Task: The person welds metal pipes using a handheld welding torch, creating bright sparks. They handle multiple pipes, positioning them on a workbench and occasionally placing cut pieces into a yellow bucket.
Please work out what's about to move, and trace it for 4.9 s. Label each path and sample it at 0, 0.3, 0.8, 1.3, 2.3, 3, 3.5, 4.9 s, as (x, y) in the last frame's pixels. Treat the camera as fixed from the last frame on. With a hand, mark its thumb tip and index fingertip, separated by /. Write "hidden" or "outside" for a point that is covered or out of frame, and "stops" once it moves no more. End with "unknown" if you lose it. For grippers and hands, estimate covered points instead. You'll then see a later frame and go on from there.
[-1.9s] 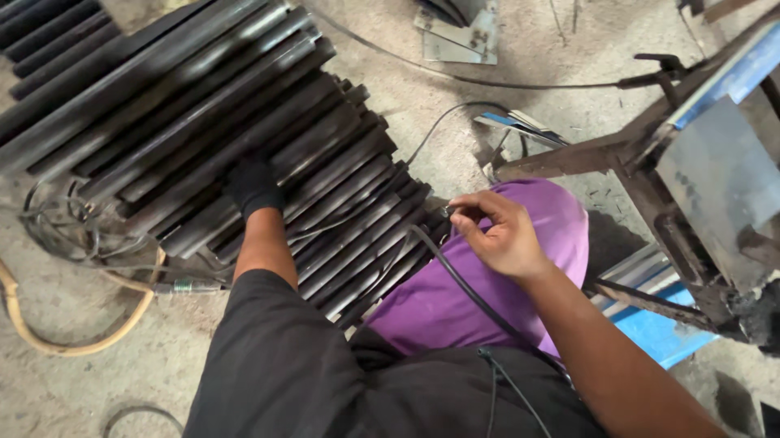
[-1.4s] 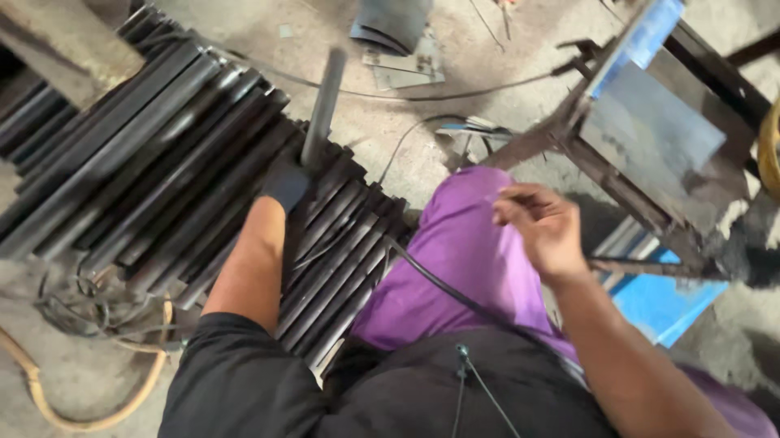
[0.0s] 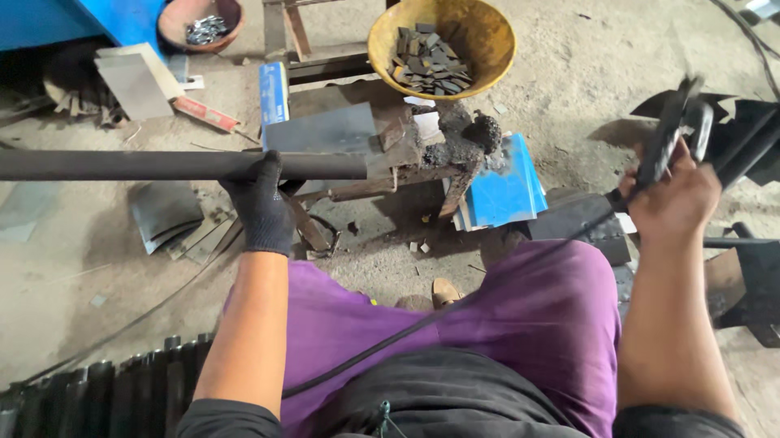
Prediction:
dark steel pipe: (171, 165) (192, 163) (223, 163) (214, 145) (230, 146) (243, 149) (255, 153) (274, 146)
welding electrode holder with cable: (668, 136) (521, 123) (403, 170) (465, 144) (419, 149) (415, 159) stops
left hand: (276, 159)/(240, 156) (288, 152)/(252, 146) (297, 156)/(268, 148) (292, 142)/(221, 141) (300, 152)/(229, 149) (306, 154)/(230, 152) (305, 155)/(229, 154) (314, 135)/(268, 132)
right hand: (699, 156)/(664, 138) (557, 127)/(511, 120) (434, 161)/(403, 170) (451, 176)/(480, 132) (406, 190)/(433, 145) (404, 200)/(428, 153) stops

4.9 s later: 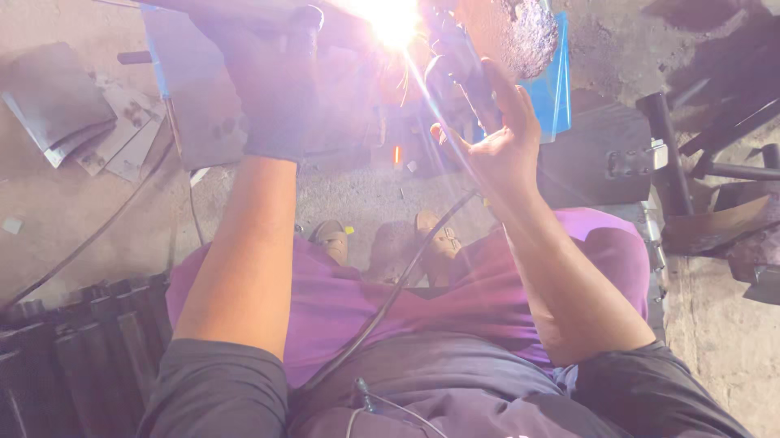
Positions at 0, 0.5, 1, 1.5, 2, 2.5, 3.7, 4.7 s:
dark steel pipe: (250, 10) (253, 8) (256, 7) (260, 7) (293, 9) (312, 15) (323, 26) (309, 26)
welding electrode holder with cable: (461, 71) (457, 66) (454, 61) (457, 61) (457, 65) (459, 70) (467, 75) (443, 110)
left hand: (317, 1)/outside (299, 16)/outside (297, 5)/outside (298, 6)/outside outside outside (275, 3)/outside (276, 1)/(235, 2)
right hand: (433, 129)/(485, 62) (429, 123)/(480, 53) (430, 124)/(478, 54) (432, 125)/(480, 56) (434, 124)/(482, 53) (431, 128)/(481, 62) (440, 133)/(483, 74) (446, 161)/(449, 99)

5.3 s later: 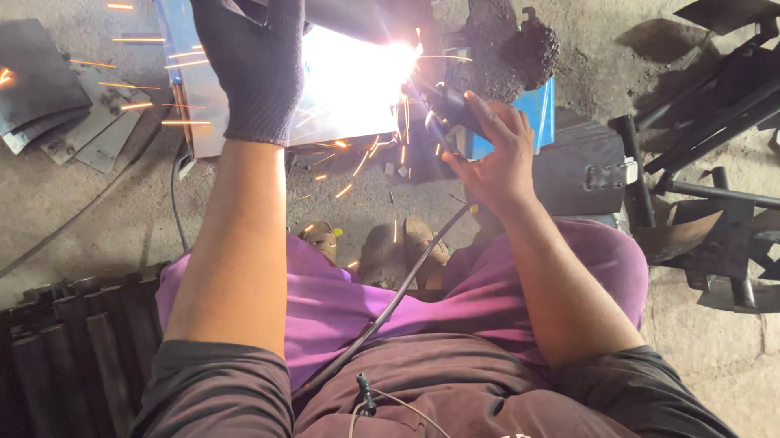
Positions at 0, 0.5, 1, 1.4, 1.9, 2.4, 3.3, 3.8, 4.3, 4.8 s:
dark steel pipe: (335, 12) (340, 19) (345, 24) (322, 12) (242, 6) outside outside outside outside outside
welding electrode holder with cable: (448, 107) (449, 109) (540, 77) (499, 96) (518, 94) (511, 97) (461, 100) (461, 102) (460, 106) (457, 109)
grey rectangular metal sheet: (299, 73) (299, 73) (299, 73) (299, 73) (299, 73) outside outside (423, 7) (442, 8) outside
right hand: (448, 160)/(468, 95) (453, 157)/(471, 96) (498, 120)/(549, 70) (473, 128)/(518, 88) (506, 123)/(532, 84) (503, 142)/(530, 91) (441, 164)/(480, 104) (444, 158)/(484, 103) (443, 162)/(482, 108) (435, 167)/(477, 110)

